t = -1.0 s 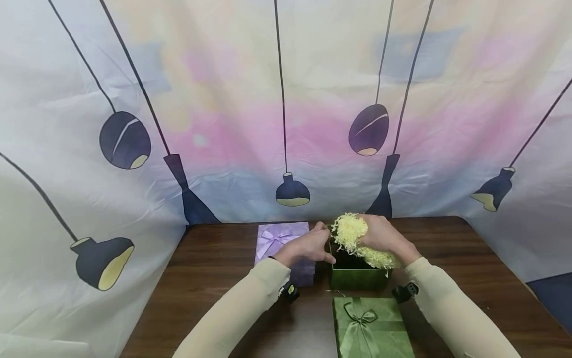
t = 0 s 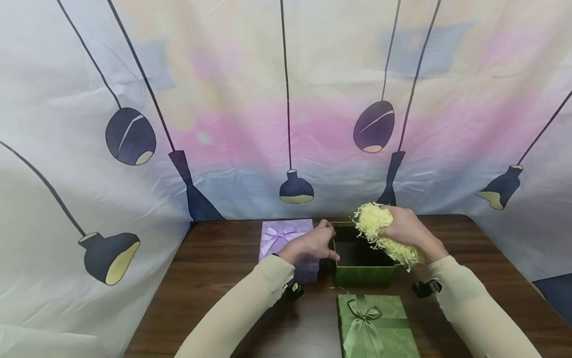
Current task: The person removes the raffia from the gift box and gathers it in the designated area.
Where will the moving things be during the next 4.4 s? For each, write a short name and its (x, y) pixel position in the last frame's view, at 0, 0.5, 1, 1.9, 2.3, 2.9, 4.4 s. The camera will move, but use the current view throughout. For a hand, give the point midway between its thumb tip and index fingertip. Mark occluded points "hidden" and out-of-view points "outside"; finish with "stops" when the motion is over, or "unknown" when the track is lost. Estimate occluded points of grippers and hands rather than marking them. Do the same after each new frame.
bunch of yellow raffia: (382, 231) (391, 232) (401, 234) (415, 250) (416, 253) (417, 256) (414, 266)
right hand: (374, 220) (385, 221) (393, 221) (406, 235) (406, 238) (407, 242) (399, 254)

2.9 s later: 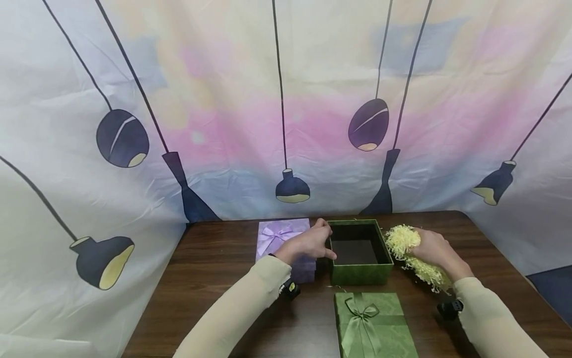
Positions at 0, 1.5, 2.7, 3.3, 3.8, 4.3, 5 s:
right hand: (403, 240) (396, 252) (391, 254) (391, 254) (393, 252) (393, 249) (392, 231)

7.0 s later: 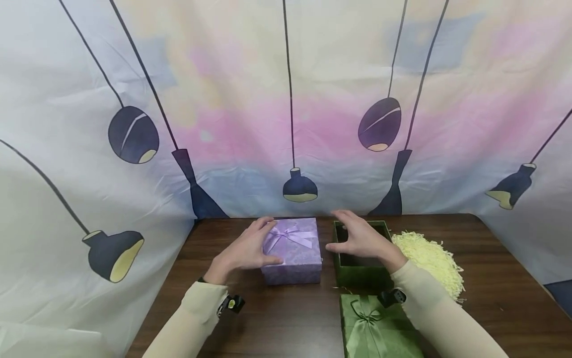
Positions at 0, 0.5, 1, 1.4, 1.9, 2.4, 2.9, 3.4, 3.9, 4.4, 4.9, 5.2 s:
right hand: (322, 229) (316, 231) (311, 234) (307, 236) (305, 237) (302, 240) stops

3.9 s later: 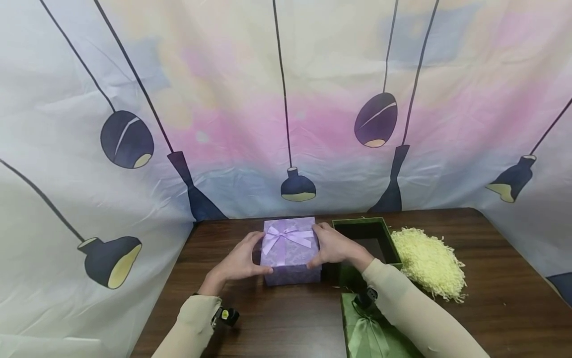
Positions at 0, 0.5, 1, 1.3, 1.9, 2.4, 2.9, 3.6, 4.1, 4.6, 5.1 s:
purple box lid with bow: (290, 243) (290, 243) (291, 242) (291, 240) (291, 237) (291, 236) (291, 240) (292, 249) (292, 258) (292, 273) (292, 289)
left hand: (262, 252) (262, 252) (262, 250) (262, 248) (261, 244) (261, 244) (260, 249) (258, 261) (257, 271) (257, 288) (257, 303)
right hand: (302, 247) (302, 247) (302, 245) (303, 243) (304, 239) (306, 239) (308, 243) (312, 253) (315, 262) (317, 276) (317, 290)

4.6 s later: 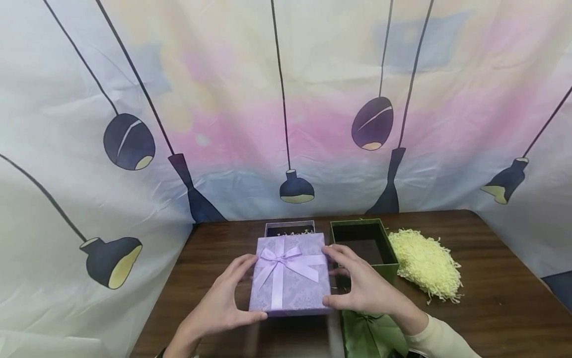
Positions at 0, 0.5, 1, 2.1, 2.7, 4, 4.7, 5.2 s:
purple box lid with bow: (290, 272) (291, 288) (293, 302) (291, 315) (291, 319) (291, 322) stops
left hand: (256, 287) (257, 302) (258, 313) (257, 327) (257, 332) (257, 337) stops
right hand: (315, 275) (315, 289) (316, 302) (313, 315) (312, 318) (310, 323) stops

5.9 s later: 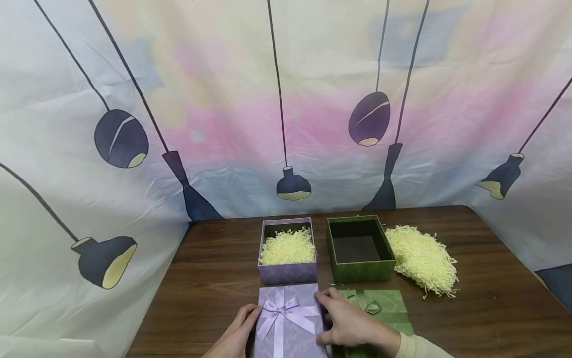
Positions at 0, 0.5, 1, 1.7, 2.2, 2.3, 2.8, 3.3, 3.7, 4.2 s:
left hand: (257, 338) (256, 339) (257, 339) (256, 338) (257, 339) (256, 338) (257, 337) (259, 330) (260, 322) (260, 293)
right hand: (307, 318) (312, 278) (308, 244) (304, 240) stops

